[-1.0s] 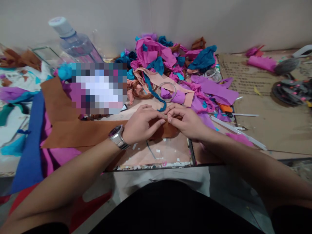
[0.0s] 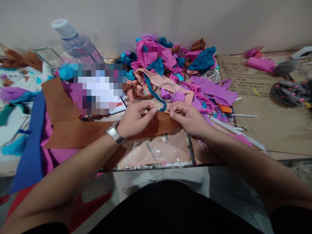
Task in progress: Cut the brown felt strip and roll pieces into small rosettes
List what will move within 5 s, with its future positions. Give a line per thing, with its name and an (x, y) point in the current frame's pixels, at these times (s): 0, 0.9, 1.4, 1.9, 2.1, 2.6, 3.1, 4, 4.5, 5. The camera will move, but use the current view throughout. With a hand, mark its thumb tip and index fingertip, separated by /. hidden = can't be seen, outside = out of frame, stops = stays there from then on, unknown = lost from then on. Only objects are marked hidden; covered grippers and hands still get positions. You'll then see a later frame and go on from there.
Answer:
left hand: (158, 111)/(156, 116) (162, 122)/(163, 123) (161, 125)/(163, 126) (163, 124)/(162, 127) (164, 123)/(160, 128) (165, 121)/(162, 126) (164, 121)/(162, 124) (164, 122)/(165, 123) (163, 124)/(163, 126) (158, 121)/(158, 121)
right hand: (170, 114)/(172, 118) (167, 121)/(164, 120) (167, 122)/(163, 123) (167, 123)/(162, 123) (166, 123)/(163, 123) (166, 122)/(163, 122) (167, 120)/(166, 121) (168, 120)/(168, 123) (169, 121)/(169, 124) (170, 119)/(171, 122)

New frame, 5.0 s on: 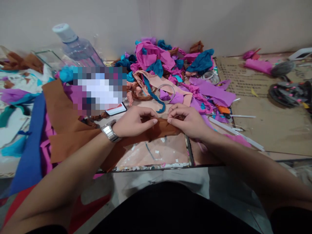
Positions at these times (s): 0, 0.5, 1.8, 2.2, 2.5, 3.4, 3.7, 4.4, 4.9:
left hand: (157, 122)/(157, 122) (159, 125)/(157, 129) (158, 128)/(161, 129) (160, 128)/(158, 130) (158, 128)/(159, 129) (161, 124)/(157, 128) (161, 124)/(159, 129) (163, 123)/(159, 128) (163, 123)/(161, 127)
right hand: (169, 120)/(169, 123) (167, 127)/(163, 123) (166, 125)/(160, 126) (165, 125)/(161, 125) (166, 125)/(160, 126) (165, 124)/(161, 125) (165, 125)/(162, 125) (165, 124)/(163, 124) (165, 123)/(164, 124)

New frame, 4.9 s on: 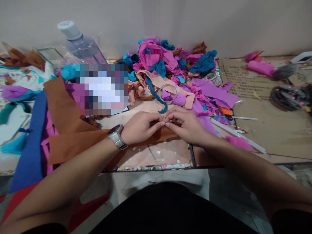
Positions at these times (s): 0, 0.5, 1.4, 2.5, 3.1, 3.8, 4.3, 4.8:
brown felt strip: (101, 135) (103, 135) (100, 134) (122, 143) (121, 146) stops
left hand: (165, 124)/(163, 127) (167, 126)/(165, 128) (164, 126)/(163, 127) (150, 114)/(155, 114) (159, 124)/(156, 128) (162, 128)/(160, 131) (162, 128)/(158, 133) (158, 128)/(161, 129)
right hand: (167, 124)/(167, 124) (168, 124)/(168, 128) (171, 123)/(172, 127) (174, 116)/(175, 119) (172, 122)/(170, 123) (166, 126)/(164, 127) stops

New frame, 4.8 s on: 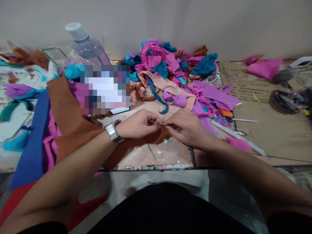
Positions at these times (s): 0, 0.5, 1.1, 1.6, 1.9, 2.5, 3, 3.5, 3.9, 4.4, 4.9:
left hand: (160, 128)/(162, 130) (158, 128)/(162, 129) (152, 126)/(162, 128) (160, 131)/(158, 133) (160, 133)/(158, 134) (163, 133)/(158, 134) (164, 127)/(160, 131) (163, 126)/(160, 129) (164, 124)/(161, 126) stops

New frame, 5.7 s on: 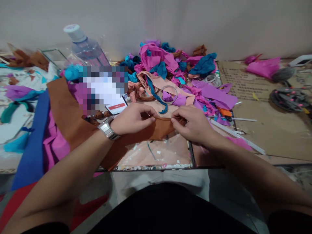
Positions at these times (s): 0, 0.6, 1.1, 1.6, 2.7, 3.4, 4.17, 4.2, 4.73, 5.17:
brown felt strip: (125, 142) (122, 147) (124, 143) (124, 139) (124, 141) (122, 145) (128, 136) (128, 136) (127, 128) (135, 144)
left hand: (155, 120)/(157, 119) (159, 124)/(162, 124) (156, 126)/(155, 126) (154, 121)/(151, 122) (156, 114)/(149, 121) (162, 126)/(160, 127) (144, 114)/(142, 118) (142, 115)/(141, 118) (108, 119)/(110, 123) (132, 157)/(128, 135)
right hand: (174, 120)/(173, 121) (170, 124)/(167, 125) (174, 121)/(171, 122) (175, 119)/(174, 120) (175, 120)/(173, 121) (171, 124)/(169, 125) (180, 113)/(179, 115) (180, 114)/(179, 115) (186, 112)/(185, 114) (183, 114)/(183, 116)

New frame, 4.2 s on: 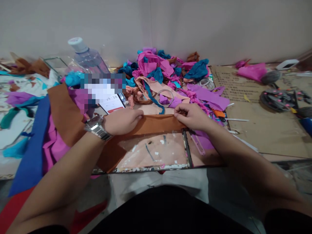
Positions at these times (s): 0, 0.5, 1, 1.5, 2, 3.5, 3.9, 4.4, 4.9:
brown felt strip: (127, 138) (126, 130) (133, 146) (125, 139) (151, 131) (130, 146) (126, 144) stops
left hand: (140, 117)/(139, 121) (108, 122)/(109, 126) (130, 159)/(127, 137) (109, 147)/(109, 143) (149, 133)/(148, 123) (161, 128)/(160, 131) (153, 125)/(153, 126) (151, 124)/(149, 124) (160, 124)/(154, 127)
right hand: (176, 116)/(175, 117) (181, 114)/(180, 116) (178, 116)/(179, 118) (180, 114)/(179, 116) (170, 122)/(169, 123) (165, 127)/(165, 128) (172, 119)/(168, 118) (177, 111)/(174, 112) (176, 120)/(173, 118)

